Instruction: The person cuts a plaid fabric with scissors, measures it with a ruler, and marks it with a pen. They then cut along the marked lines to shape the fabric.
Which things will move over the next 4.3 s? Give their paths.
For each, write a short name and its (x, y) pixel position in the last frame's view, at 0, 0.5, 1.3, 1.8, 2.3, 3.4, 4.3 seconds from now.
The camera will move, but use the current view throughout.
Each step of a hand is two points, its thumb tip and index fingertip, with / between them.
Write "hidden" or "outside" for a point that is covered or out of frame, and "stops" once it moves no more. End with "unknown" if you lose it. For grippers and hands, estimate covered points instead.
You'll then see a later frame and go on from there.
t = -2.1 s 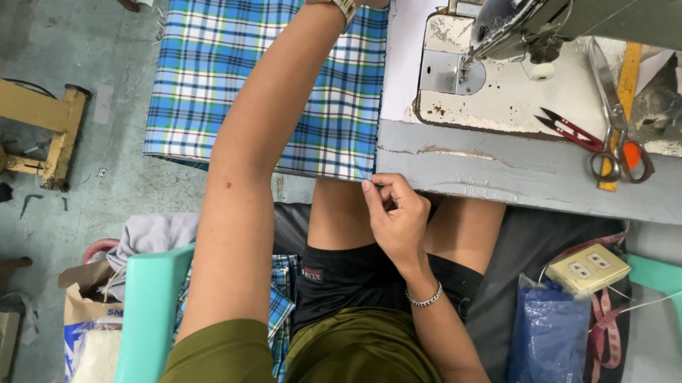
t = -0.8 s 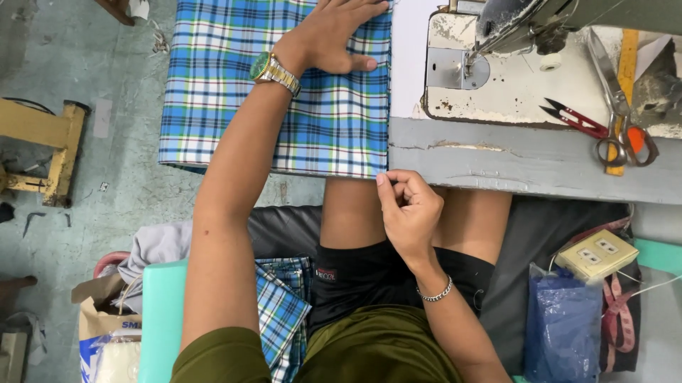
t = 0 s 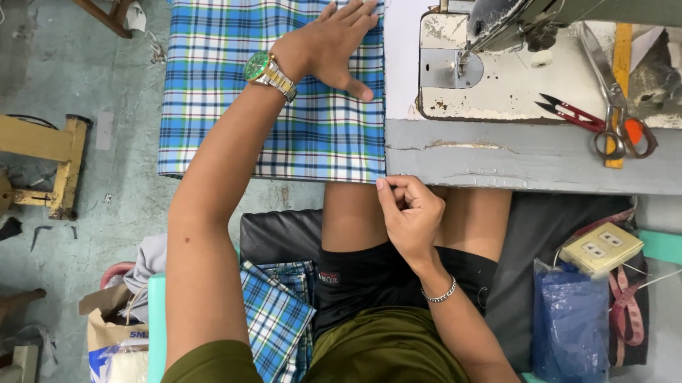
blue plaid fabric: (274, 87) (274, 85) (275, 72) stops
left hand: (372, 100)/(379, 14) (390, 74)/(375, 17) (380, 68)/(372, 9) (375, 73)/(368, 25) (373, 70)/(370, 17) stops
right hand: (380, 181)/(380, 185) (374, 185)/(377, 183) (374, 188)/(379, 184) (372, 184)/(375, 188) (382, 92)/(376, 92) (378, 89)/(379, 97) (375, 90)/(376, 94)

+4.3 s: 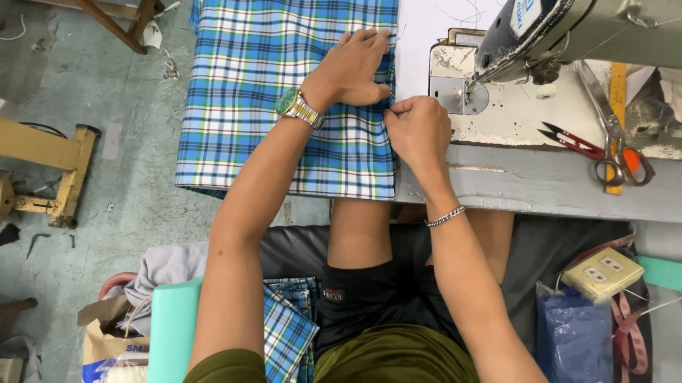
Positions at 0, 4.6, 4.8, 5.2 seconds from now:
blue plaid fabric: (292, 96) (289, 114) stops
left hand: (388, 92)/(386, 47) (393, 112)/(392, 45) unknown
right hand: (388, 113)/(388, 117) (390, 199)/(391, 206) stops

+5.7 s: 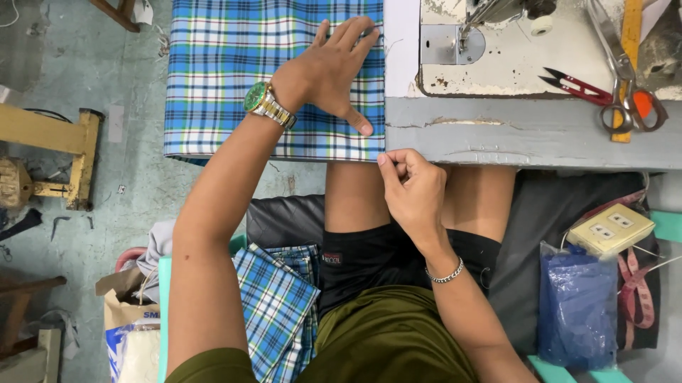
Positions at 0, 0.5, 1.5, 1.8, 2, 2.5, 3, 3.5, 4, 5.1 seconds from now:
yellow ruler: (630, 45) (630, 45) (630, 45) (659, 8) (655, 10) (647, 81) (453, 143) (414, 158) (406, 165) (362, 200)
large metal scissors: (622, 69) (622, 69) (615, 47) (600, 62) stops
left hand: (370, 137)/(380, 31) (378, 132)/(380, 31) (384, 123)/(386, 24) (384, 122)/(384, 22) (384, 123)/(382, 26) (377, 127)/(377, 35) (384, 130)/(368, 68) (380, 132)/(375, 100) (382, 138)/(381, 98) (375, 153)/(369, 116)
right hand: (381, 156)/(383, 164) (381, 157)/(383, 162) (601, 91)/(614, 81) (633, 109)/(628, 118) (613, 111)/(630, 120) (668, 169)/(663, 158) (507, 228)/(496, 195) (442, 225)/(421, 215) (412, 235)/(401, 224) (365, 266)/(365, 255)

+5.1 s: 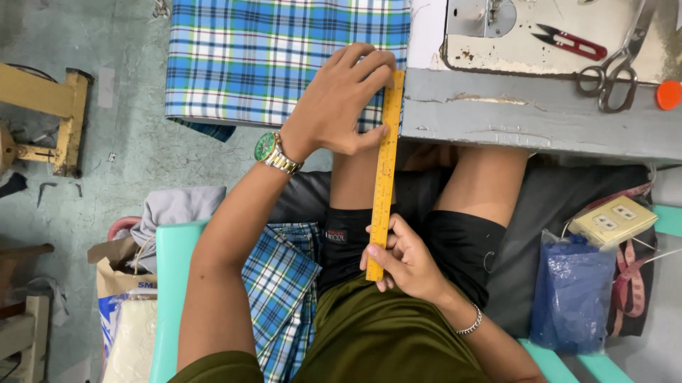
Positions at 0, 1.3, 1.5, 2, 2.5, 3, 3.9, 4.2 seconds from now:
left hand: (392, 129)/(386, 89) (391, 130)/(388, 92) (391, 127)/(391, 90) (393, 122)/(393, 86) (393, 132)/(401, 79) (398, 131)/(388, 90) (392, 110)/(394, 84) (390, 108)/(396, 82)
right hand: (370, 247)/(369, 236) (395, 154)/(402, 141) (391, 144)/(402, 135) (390, 138)/(399, 137) (393, 141)/(396, 134) (381, 159)/(397, 134) (393, 142)/(399, 137) (393, 140)/(398, 138)

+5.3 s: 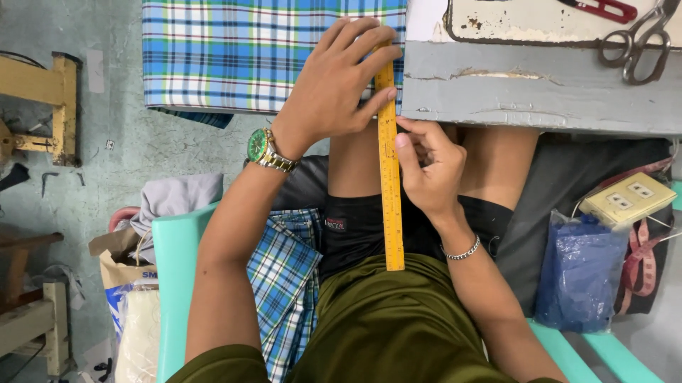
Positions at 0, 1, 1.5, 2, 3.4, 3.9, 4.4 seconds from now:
yellow ruler: (389, 160) (384, 169) (383, 171) (383, 174) (384, 184) (389, 183) (390, 182)
left hand: (401, 90)/(399, 53) (395, 116)/(390, 81) (394, 124)/(388, 84) (394, 129)/(388, 85) (387, 151)/(390, 92) (396, 146)/(392, 89) (397, 140)/(392, 87)
right hand: (398, 136)/(397, 122) (384, 146)/(398, 122) (383, 150)/(400, 124) (382, 154)/(400, 125) (389, 165)/(412, 125) (648, 94)/(662, 90) outside

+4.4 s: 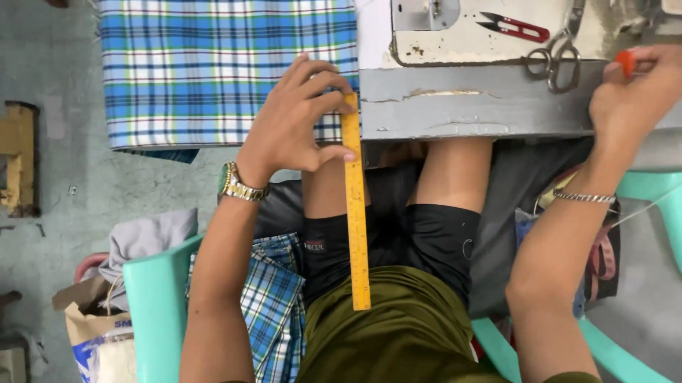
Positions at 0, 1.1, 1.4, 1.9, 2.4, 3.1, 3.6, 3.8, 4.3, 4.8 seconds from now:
yellow ruler: (356, 201) (351, 204) (354, 202) (360, 203) (360, 205) (374, 208) (384, 217) stops
round orange tailor's chalk: (624, 64) (362, 77) (358, 83) (347, 89) (370, 85) hidden hidden hidden hidden hidden
left hand: (357, 162)/(349, 114) (347, 169)/(345, 116) (349, 169)/(345, 115) (351, 171)/(341, 115) (348, 172)/(338, 117) (369, 171)/(356, 119) (376, 173)/(364, 125) stops
right hand: (615, 63)/(627, 57) (366, 76)/(361, 69) (364, 83)/(352, 77) (360, 82)/(345, 85) (391, 96)/(358, 89) (588, 157)/(575, 166) outside outside outside outside

